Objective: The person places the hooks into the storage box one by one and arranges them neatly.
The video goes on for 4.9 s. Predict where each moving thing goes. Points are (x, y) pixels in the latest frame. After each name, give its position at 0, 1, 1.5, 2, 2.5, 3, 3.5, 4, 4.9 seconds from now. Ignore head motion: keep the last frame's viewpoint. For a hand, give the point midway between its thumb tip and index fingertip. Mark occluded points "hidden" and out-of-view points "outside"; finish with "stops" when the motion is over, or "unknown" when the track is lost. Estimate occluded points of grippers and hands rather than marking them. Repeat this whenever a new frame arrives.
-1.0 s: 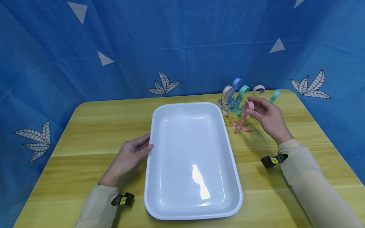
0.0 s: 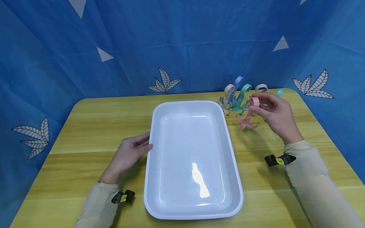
pink plastic hook: (249, 116) (227, 107) (211, 109) (200, 112) (192, 115) (182, 118) (174, 119) stops
right hand: (252, 101) (229, 93) (210, 96) (197, 100) (188, 103) (177, 107) (169, 109) (170, 105) (225, 89)

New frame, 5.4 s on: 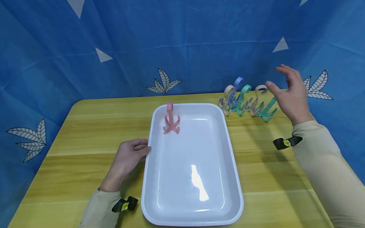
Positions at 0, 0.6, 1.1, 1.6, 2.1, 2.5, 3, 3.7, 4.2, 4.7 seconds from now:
green plastic hook: (268, 108) (269, 107) (269, 107) (277, 106) (278, 103) (267, 101) (253, 101) (218, 102) (204, 114) (200, 117)
right hand: (272, 75) (278, 86) (277, 92) (285, 89) (289, 85) (279, 83) (262, 83) (222, 85) (203, 100) (200, 106)

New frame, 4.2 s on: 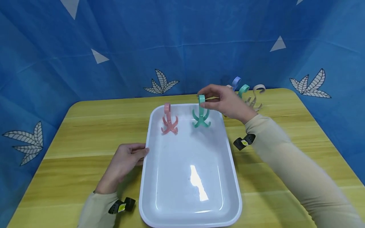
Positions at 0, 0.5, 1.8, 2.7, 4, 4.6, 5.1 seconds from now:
beige plastic hook: (254, 101) (254, 101) (254, 101) (251, 101) (261, 101) (265, 103) (257, 108)
right hand: (201, 100) (198, 106) (257, 76) (260, 86) (270, 83) (278, 84) (273, 88)

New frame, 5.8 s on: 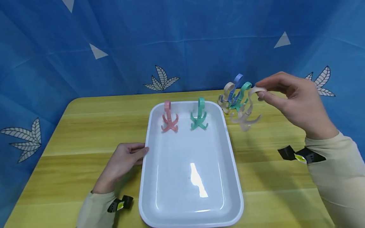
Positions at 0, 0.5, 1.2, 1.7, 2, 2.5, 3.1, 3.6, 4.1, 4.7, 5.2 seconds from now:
beige plastic hook: (248, 112) (230, 115) (209, 123) (202, 127) (193, 131) (183, 135) (173, 137) (166, 141) stops
right hand: (259, 91) (238, 96) (212, 107) (202, 112) (193, 116) (180, 120) (169, 126) (167, 125) (174, 121) (194, 112) (216, 98)

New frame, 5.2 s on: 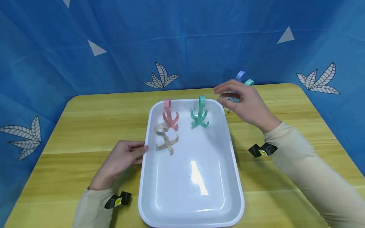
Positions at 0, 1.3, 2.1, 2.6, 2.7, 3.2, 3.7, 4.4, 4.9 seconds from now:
green plastic hook: (249, 84) (249, 84) (242, 95) (248, 95) (248, 94) (252, 94) (252, 98) (251, 105) (240, 112)
right hand: (217, 97) (248, 79) (245, 83) (251, 79) (252, 78) (257, 77) (257, 81) (255, 88) (243, 97)

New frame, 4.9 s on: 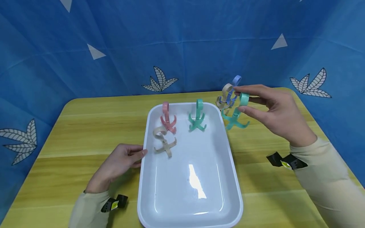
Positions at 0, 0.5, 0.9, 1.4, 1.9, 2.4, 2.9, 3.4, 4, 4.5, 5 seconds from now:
green plastic hook: (236, 115) (224, 120) (215, 126) (201, 136) (199, 138) stops
right hand: (239, 101) (224, 107) (213, 114) (197, 128) (194, 130) (195, 129) (206, 118) (215, 108) (229, 96) (238, 89) (244, 83)

